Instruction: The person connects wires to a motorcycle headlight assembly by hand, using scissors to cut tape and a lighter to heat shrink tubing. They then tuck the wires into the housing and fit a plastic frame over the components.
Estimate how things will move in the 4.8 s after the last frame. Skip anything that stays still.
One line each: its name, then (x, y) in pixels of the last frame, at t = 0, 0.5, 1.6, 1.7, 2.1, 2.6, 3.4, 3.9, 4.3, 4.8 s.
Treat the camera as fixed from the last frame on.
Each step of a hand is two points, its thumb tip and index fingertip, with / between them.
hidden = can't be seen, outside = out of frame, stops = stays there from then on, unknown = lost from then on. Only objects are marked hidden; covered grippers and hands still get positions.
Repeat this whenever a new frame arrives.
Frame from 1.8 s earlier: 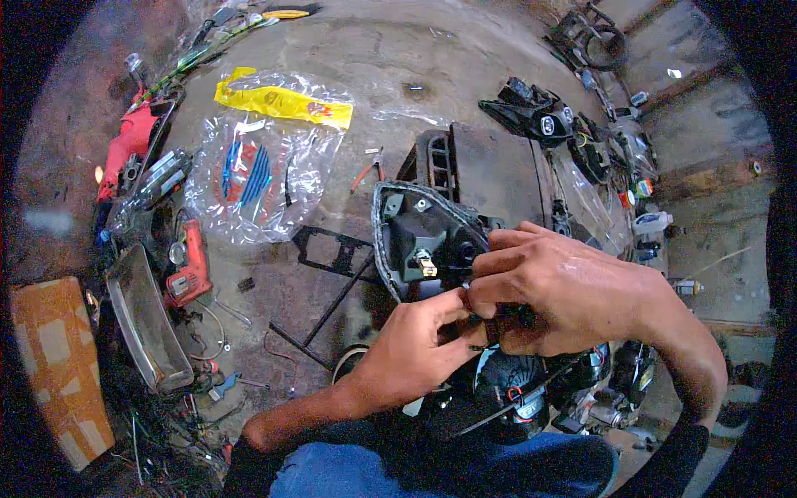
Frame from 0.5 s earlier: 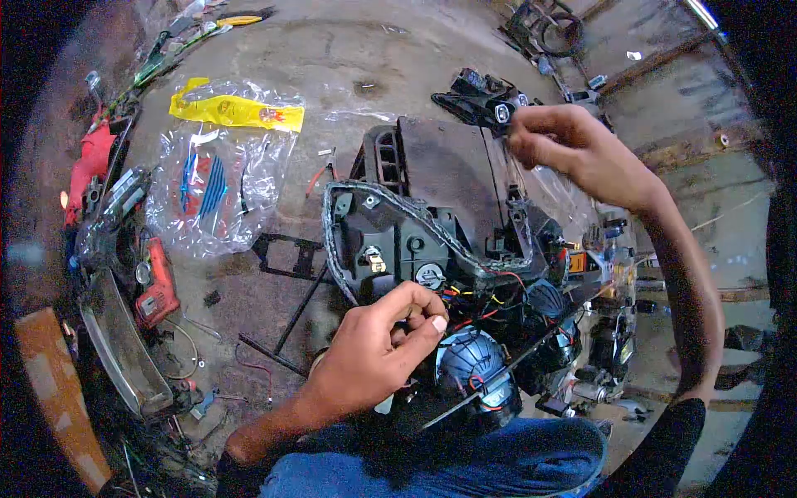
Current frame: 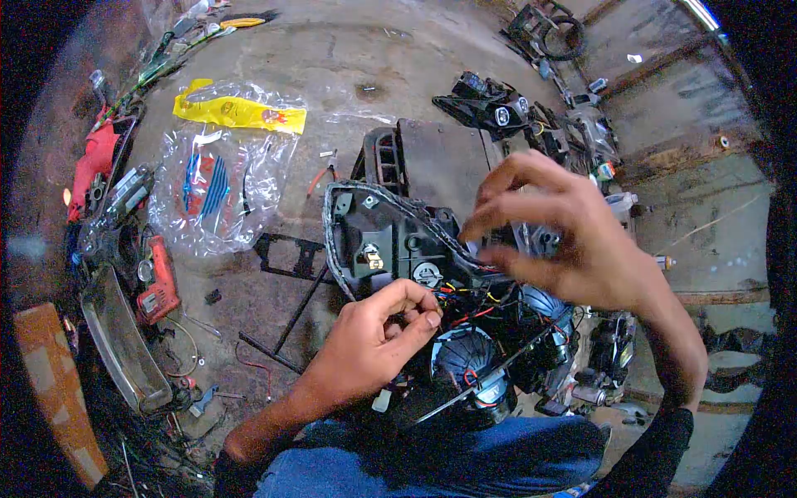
thin coloured headlight wires: (448, 299) (426, 307) (422, 308) (420, 310) (432, 305) (446, 298) (453, 299) stops
left hand: (433, 321)/(426, 316) (442, 324)/(434, 311) (435, 322)/(432, 301) (434, 323)/(432, 301) (435, 327)/(430, 302) (433, 323)/(424, 321) (439, 299)/(452, 278) (439, 306)/(455, 279) (441, 299)/(457, 280) (277, 229)/(268, 210)
right hand: (500, 262)/(481, 239) (463, 315)/(425, 304) (456, 325)/(422, 308) (460, 325)/(422, 309) (451, 325)/(424, 305) (524, 170)/(518, 138) (477, 305)/(471, 282) (475, 304)/(471, 289) (479, 306)/(469, 292) (485, 292)/(477, 278)

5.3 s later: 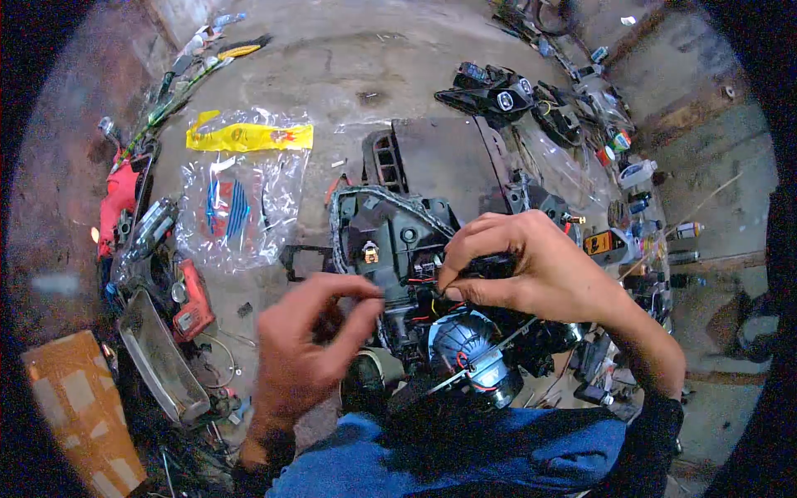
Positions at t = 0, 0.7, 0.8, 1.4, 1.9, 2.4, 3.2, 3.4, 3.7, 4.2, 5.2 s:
thin coloured headlight wires: (436, 296) (449, 284) (448, 286) (482, 292) (461, 274) (437, 267) (447, 267) (478, 274) (490, 277) stops
left hand: (369, 303)/(364, 287) (433, 309)/(429, 296) (429, 306)/(428, 294) (396, 290)/(389, 283) (347, 287)/(355, 270) (336, 266)/(328, 254) (342, 275)/(336, 262) (372, 277)/(363, 269) (377, 269)/(368, 270) (300, 242)/(301, 235) (409, 361)/(405, 362)
right hand: (463, 293)/(453, 279) (473, 263)/(467, 245) (483, 259)/(473, 233) (628, 371)/(624, 361) (482, 438)/(464, 436) (487, 445)/(487, 444) (507, 434)/(521, 428) (507, 429)/(517, 423) (529, 411)/(537, 400) (547, 393)/(549, 383) (543, 348)/(541, 347)

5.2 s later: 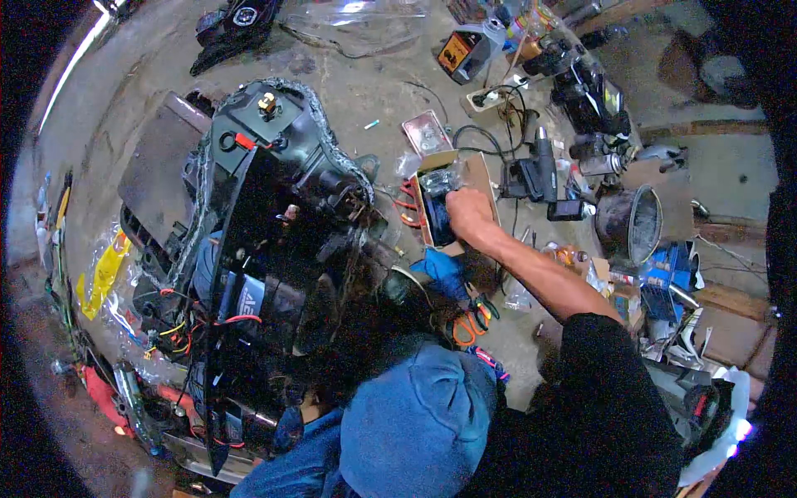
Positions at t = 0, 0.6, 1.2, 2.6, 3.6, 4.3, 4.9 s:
orange-handled scissors: (467, 326) (467, 326) (467, 326) hidden (477, 339) (481, 330) (468, 328)
black heat shrink tubing: hidden hidden (457, 248) (428, 292) hidden (433, 286) (429, 280)
left hand: (302, 349)/(303, 349) (353, 327)/(353, 326) (368, 320)/(368, 319) (425, 298)/(422, 292) (387, 319)/(384, 313) (434, 294)/(431, 287) (436, 294)/(427, 267)
right hand: (458, 211)/(457, 209) (462, 216)/(460, 215) (472, 249)/(475, 244) (472, 333)/(477, 313) (477, 345)/(479, 320) (466, 348)/(473, 317) (450, 339)/(466, 329)

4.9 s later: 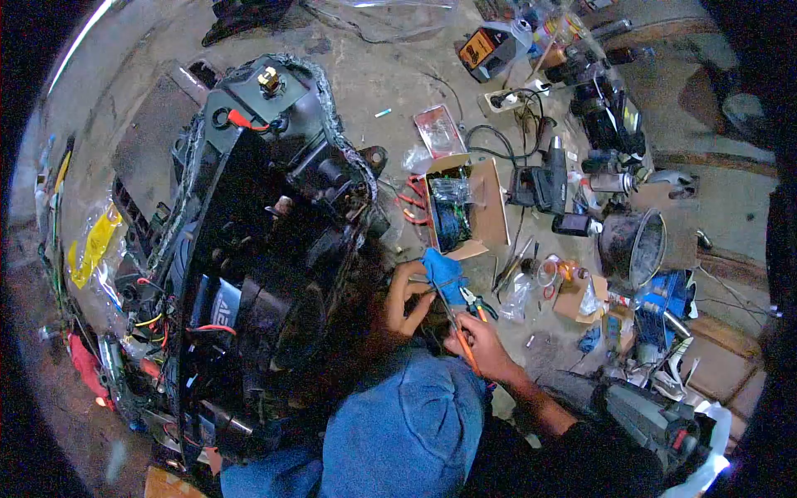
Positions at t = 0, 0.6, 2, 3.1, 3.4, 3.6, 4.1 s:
black heat shrink tubing: (426, 284) (426, 283) (157, 418) (140, 354) stops
left hand: (432, 299)/(426, 269) (428, 299)/(423, 280) (159, 430)/(157, 416) (139, 368)/(147, 346) stops

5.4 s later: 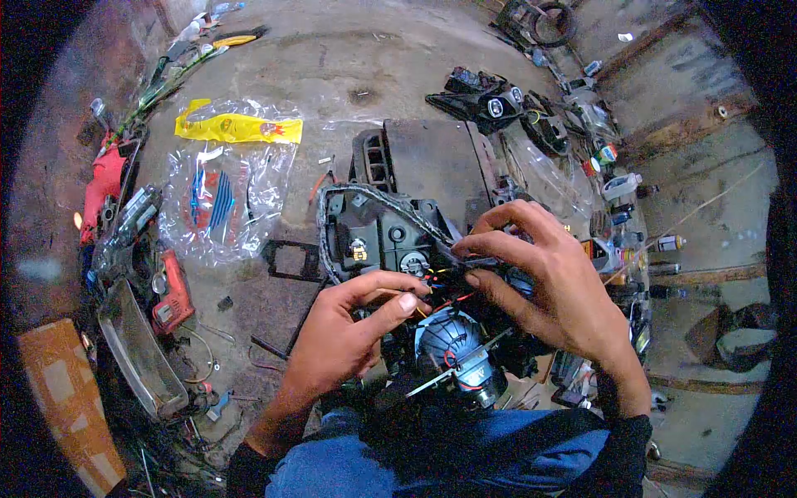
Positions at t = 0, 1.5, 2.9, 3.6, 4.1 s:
right hand: (482, 280)/(475, 249) (450, 289)/(443, 278) (449, 304)/(449, 290) (450, 308)/(448, 289) (453, 308)/(442, 288)

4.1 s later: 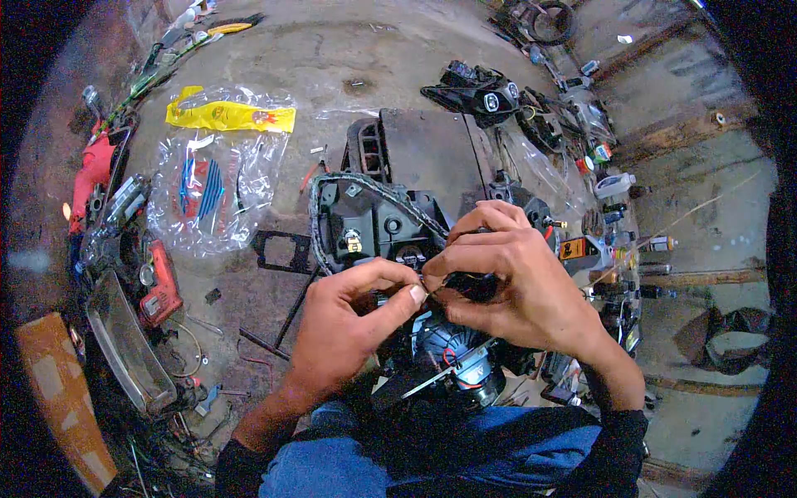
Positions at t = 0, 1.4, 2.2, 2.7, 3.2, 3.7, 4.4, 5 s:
thin coloured headlight wires: (428, 291) (426, 293) (421, 286) (428, 285) (426, 287) (414, 294) (403, 291) (402, 283)
left hand: (417, 293)/(415, 287) (418, 306)/(408, 288) (421, 301)/(410, 286) (419, 302)/(423, 305) (424, 305)/(427, 297) (398, 319)/(414, 311) (423, 310)/(415, 280) (404, 296)/(409, 297)
right hand: (451, 303)/(440, 283) (447, 305)/(436, 277) (448, 301)/(433, 281) (458, 306)/(446, 292) (454, 306)/(445, 294) (445, 306)/(436, 294) (431, 308)/(425, 292) (462, 325)/(430, 306)

